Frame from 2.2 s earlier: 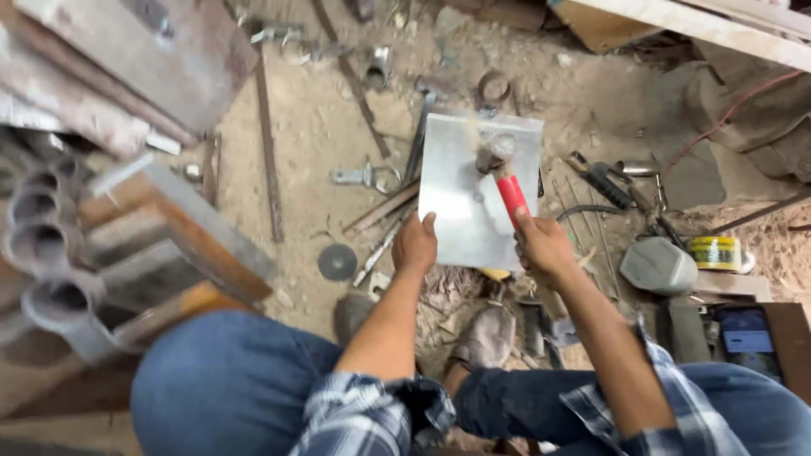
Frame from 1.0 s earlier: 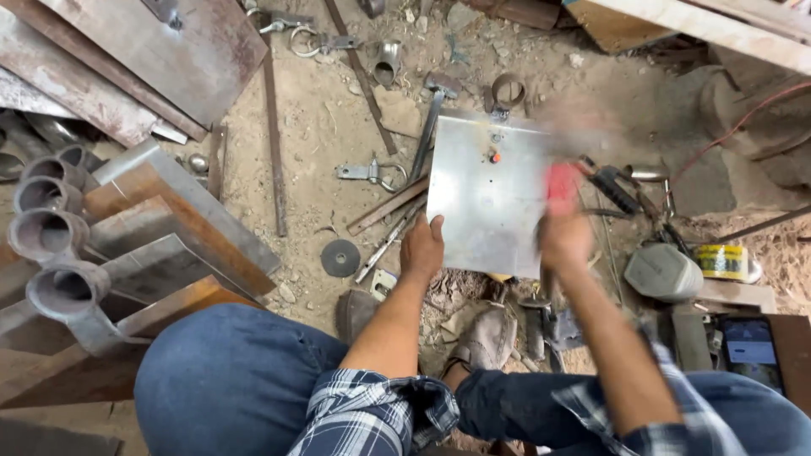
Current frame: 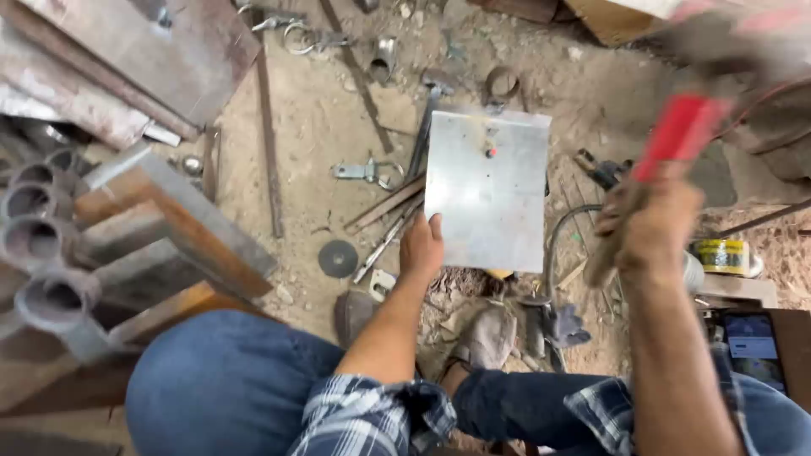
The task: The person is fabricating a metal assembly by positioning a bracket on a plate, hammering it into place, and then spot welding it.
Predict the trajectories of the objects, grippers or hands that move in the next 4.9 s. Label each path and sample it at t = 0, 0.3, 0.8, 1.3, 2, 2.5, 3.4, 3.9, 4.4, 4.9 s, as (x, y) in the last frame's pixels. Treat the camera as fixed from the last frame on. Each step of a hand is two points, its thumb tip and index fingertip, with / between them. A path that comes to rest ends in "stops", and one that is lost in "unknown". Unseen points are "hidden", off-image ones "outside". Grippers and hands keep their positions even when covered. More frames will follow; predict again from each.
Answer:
steel plate with riveted bracket and ring socket: (485, 191) (493, 198) (493, 193) (499, 198) (494, 203) (492, 203) (497, 201) (509, 213) (506, 209) (506, 206)
sledge hammer with red-taped handle: (681, 133) (600, 188) (787, 176) (644, 148) (551, 182) (712, 179) (798, 210) (635, 185) (741, 221) (668, 201)
left hand: (437, 221)/(429, 226) (442, 220)/(433, 227) (441, 216)/(432, 222) (445, 216)/(437, 221) (441, 223)/(436, 229) (441, 221)/(436, 231) (443, 221)/(439, 228) (452, 225)/(445, 233) (450, 227)/(451, 231) (452, 229)/(452, 242)
right hand: (649, 174)/(614, 197) (576, 196)/(574, 210) outside/(735, 177) (624, 179)/(592, 213) (559, 205)/(549, 235) (656, 202)/(627, 217) (771, 237)/(716, 212) (622, 214)/(597, 242) (736, 258)/(672, 241) (666, 238)/(616, 237)

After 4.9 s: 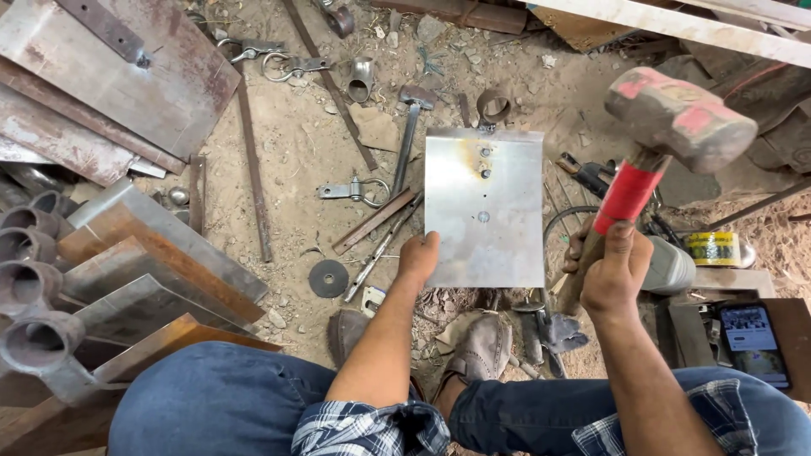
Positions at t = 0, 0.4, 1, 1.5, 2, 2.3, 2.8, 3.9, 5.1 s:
steel plate with riveted bracket and ring socket: (484, 208) (473, 210) (447, 172) (469, 208) (469, 205) (472, 206) (465, 205) (469, 207) (475, 211)
sledge hammer with red-taped handle: (627, 194) (687, 193) (772, 197) (683, 201) (685, 205) (543, 163) (753, 260) (760, 282) (569, 192)
left hand: (433, 234)/(434, 247) (416, 207)/(415, 233) (415, 201)/(421, 216) (433, 216)/(421, 219) (434, 217)/(419, 225) (442, 224)/(425, 218) (430, 214)/(408, 215) (432, 217)/(420, 225) (440, 211)/(425, 219)
right hand: (626, 229)/(584, 232) (673, 226)/(620, 228) (722, 228)/(649, 223) (670, 230)/(618, 230) (599, 218)/(583, 221) (543, 200)/(539, 239) (797, 255)/(731, 217) (732, 292)/(683, 237) (568, 223)/(562, 251)

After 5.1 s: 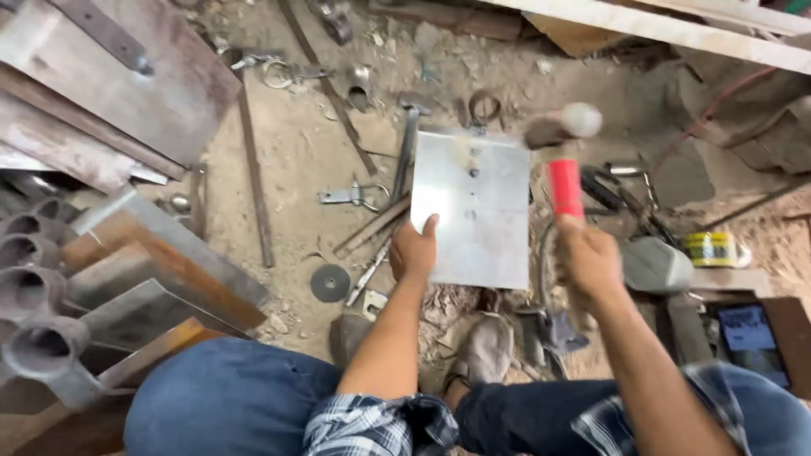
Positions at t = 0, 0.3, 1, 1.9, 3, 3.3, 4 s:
steel plate with riveted bracket and ring socket: (471, 209) (467, 199) (468, 199) (544, 180) (516, 209) (505, 213) (499, 219)
sledge hammer with red-taped handle: (565, 186) (601, 194) (557, 263) hidden hidden (575, 246) (575, 246)
left hand: (437, 209)/(422, 217) (432, 210)/(422, 218) (427, 208)/(421, 229) (437, 212)/(437, 244) (490, 267)/(481, 249) (531, 290)/(511, 243) (535, 299)/(519, 252)
right hand: (563, 218)/(558, 246) (589, 229)/(597, 239) (553, 225)/(567, 223) (693, 205)/(619, 179) (560, 217)/(551, 202) (528, 229)/(509, 216) (518, 235)/(497, 223)

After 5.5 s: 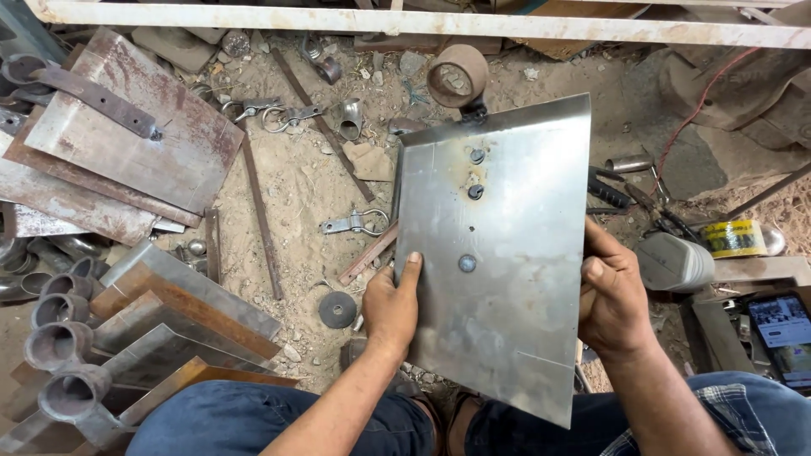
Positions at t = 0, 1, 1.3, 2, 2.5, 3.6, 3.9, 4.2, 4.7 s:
steel plate with riveted bracket and ring socket: (488, 247) (435, 256) (427, 254) (425, 252) (489, 250) (428, 240) (376, 244) (363, 234) (367, 237)
left hand: (414, 257)/(420, 279) (400, 328)/(464, 325) (417, 304)/(480, 330) (426, 310)/(477, 330) (447, 284)/(478, 323) (410, 278)/(435, 305) (391, 296)/(415, 304) (351, 313)/(398, 308) (359, 304)/(417, 308)
right hand: (590, 258)/(564, 210) (659, 304)/(582, 252) (669, 299)/(592, 251) (692, 262)/(617, 233) (680, 259)/(607, 230) (540, 218)/(541, 213) (499, 216)/(499, 207) (490, 210)/(489, 205) (488, 187)/(492, 179)

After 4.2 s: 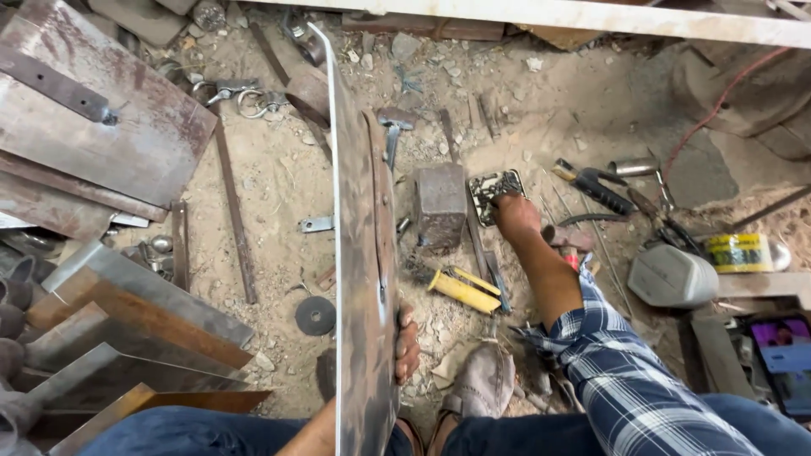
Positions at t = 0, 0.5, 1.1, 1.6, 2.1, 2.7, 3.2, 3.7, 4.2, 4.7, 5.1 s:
steel plate with riveted bracket and ring socket: (365, 241) (369, 245) (379, 263) (390, 260) (442, 240) (525, 256) (535, 254) (527, 253) (464, 222) (444, 219) (435, 225)
small steel rivet: hidden hidden (447, 245) (438, 257) (458, 259) (487, 242) (497, 241) (493, 239) (494, 226) hidden hidden
left hand: (351, 327)/(401, 321) (361, 319)/(424, 326) (421, 308)/(470, 337) (405, 302)/(475, 332) (442, 292)/(462, 321) (431, 267)/(432, 302) (434, 262)/(427, 294) (440, 268)/(439, 301) (467, 280)/(480, 306) (471, 246)/(492, 272) (431, 244)/(456, 256)
right hand: (494, 210)/(493, 205) (495, 187)/(498, 178) (468, 253)/(466, 238) (450, 262)/(447, 242) (469, 267)/(466, 253) (517, 260)/(508, 255) (511, 257)/(507, 250) (505, 249)/(503, 240) (501, 220)/(502, 215) (479, 210)/(489, 206) (466, 211)/(471, 206)

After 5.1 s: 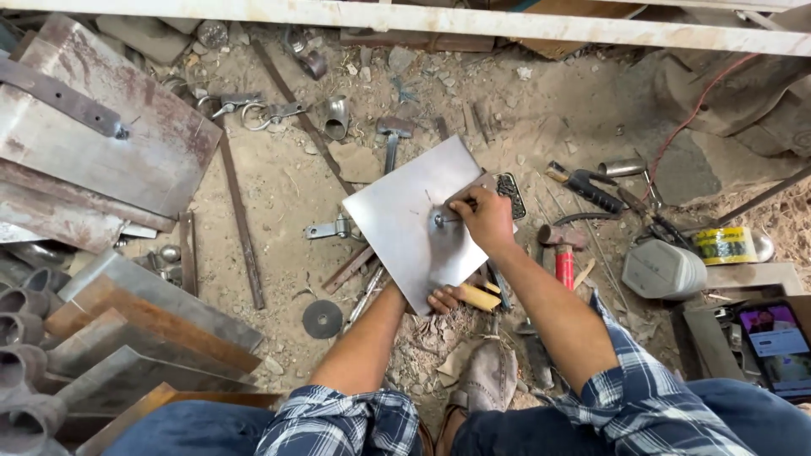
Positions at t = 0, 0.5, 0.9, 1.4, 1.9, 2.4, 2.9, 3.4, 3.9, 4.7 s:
sledge hammer with red-taped handle: (564, 265) (564, 265) (559, 257) (556, 251) (529, 210) (460, 220) (460, 225) (464, 225) (518, 211) (550, 263)
left hand: (421, 236)/(446, 248) (380, 241)/(397, 242) (394, 234)/(396, 239) (387, 235)/(385, 241) (389, 240)/(389, 243) (390, 242)/(389, 244) (392, 244)/(391, 247) (390, 245)/(389, 246) (390, 243)/(388, 245) (402, 238)/(395, 236)
right hand: (453, 202)/(457, 197) (447, 205)/(446, 203) (522, 192)/(520, 192) (544, 268)/(572, 254) (528, 216)/(531, 224) (464, 216)/(479, 221) (463, 221)/(483, 217) (463, 228)/(480, 227) (505, 224)/(521, 221) (497, 215)/(514, 195)

